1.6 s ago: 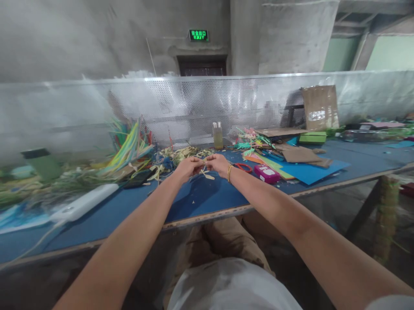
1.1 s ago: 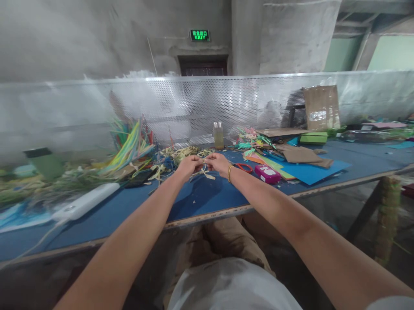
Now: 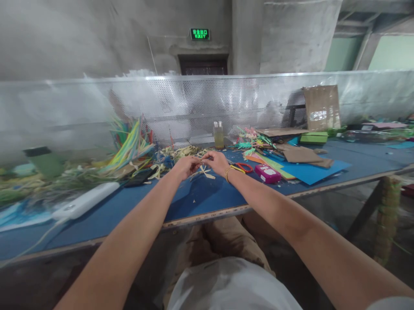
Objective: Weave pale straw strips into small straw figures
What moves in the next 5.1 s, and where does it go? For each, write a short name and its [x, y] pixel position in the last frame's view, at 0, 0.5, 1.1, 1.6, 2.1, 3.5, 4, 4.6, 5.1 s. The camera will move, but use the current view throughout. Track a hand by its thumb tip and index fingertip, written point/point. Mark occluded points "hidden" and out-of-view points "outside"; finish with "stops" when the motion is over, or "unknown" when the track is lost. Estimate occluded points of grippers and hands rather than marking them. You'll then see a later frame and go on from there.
right hand: [202, 162]/[202, 162] [204, 159]/[206, 161] [205, 160]/[208, 156] [204, 157]/[204, 161] unknown

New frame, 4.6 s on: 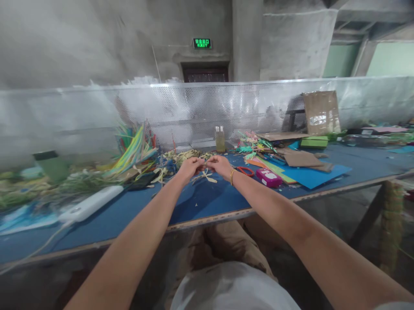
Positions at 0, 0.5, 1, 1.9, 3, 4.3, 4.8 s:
red and yellow handled scissors: [243, 171] [243, 171] [243, 171] [232, 164] [213, 168] [225, 153] [218, 156]
thin pale straw strip: [206, 163] [207, 162] [206, 160] [200, 159] [195, 155] [212, 159] [208, 156]
left hand: [207, 160]/[204, 164] [207, 163]/[204, 164] [206, 163]/[203, 164] [199, 159]/[197, 160] [194, 153]/[192, 154] [212, 160]/[210, 160] [207, 156]/[204, 158]
right hand: [205, 164]/[208, 163] [207, 163]/[209, 163] [209, 159]/[209, 161] [232, 166]/[234, 161] [206, 171]/[207, 168] [214, 156]/[220, 151] [208, 162]/[212, 155]

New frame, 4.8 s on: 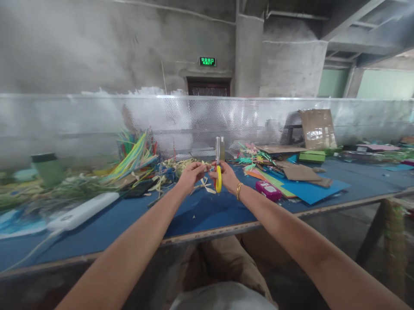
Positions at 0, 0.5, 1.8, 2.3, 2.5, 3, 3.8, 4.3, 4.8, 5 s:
red and yellow handled scissors: [219, 168] [218, 174] [220, 172] [236, 183] [247, 181] stops
pale straw figure: [205, 185] [205, 185] [205, 185] [205, 185] [205, 185] [205, 185] [205, 185] [204, 185] [201, 173] [204, 174]
thin pale straw strip: [208, 167] [196, 163] [198, 163] [203, 168] [208, 173] [209, 178] [209, 175] [215, 173] [215, 169] [214, 169]
left hand: [207, 167]/[204, 169] [197, 163]/[195, 165] [198, 164]/[196, 164] [204, 170]/[202, 170] [209, 176]/[205, 173] [212, 181]/[207, 178] [210, 177]/[206, 183] [204, 180]/[199, 183] [206, 180]/[203, 177] [211, 179]/[208, 175]
right hand: [209, 173]/[213, 166] [209, 178]/[213, 179] [213, 174]/[219, 174] [229, 178]/[233, 178] [212, 171]/[211, 174] [209, 179]/[211, 181] [211, 177]/[211, 178] [216, 174]/[217, 175] [217, 171]/[218, 171] [216, 169]/[217, 170]

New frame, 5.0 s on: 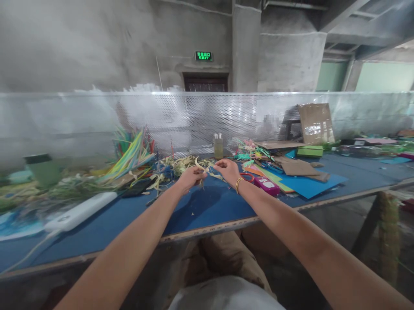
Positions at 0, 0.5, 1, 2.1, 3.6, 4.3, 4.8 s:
pale straw figure: [202, 171] [205, 173] [207, 173] [207, 176] [205, 171] [209, 177] [209, 178]

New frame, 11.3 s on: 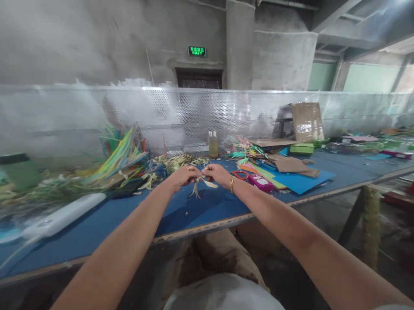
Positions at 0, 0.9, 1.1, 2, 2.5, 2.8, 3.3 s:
pale straw figure: [197, 181] [189, 165] [187, 160] [183, 178] [184, 178] [181, 171] [179, 177]
left hand: [203, 175]/[199, 176] [189, 161]/[185, 161] [187, 156]/[182, 157] [184, 174]/[182, 181] [184, 176]/[183, 181] [183, 168]/[183, 171] [183, 173]/[181, 176]
right hand: [202, 171]/[206, 174] [209, 161]/[208, 163] [211, 153]/[207, 151] [205, 162]/[200, 158] [206, 165]/[200, 160] unknown

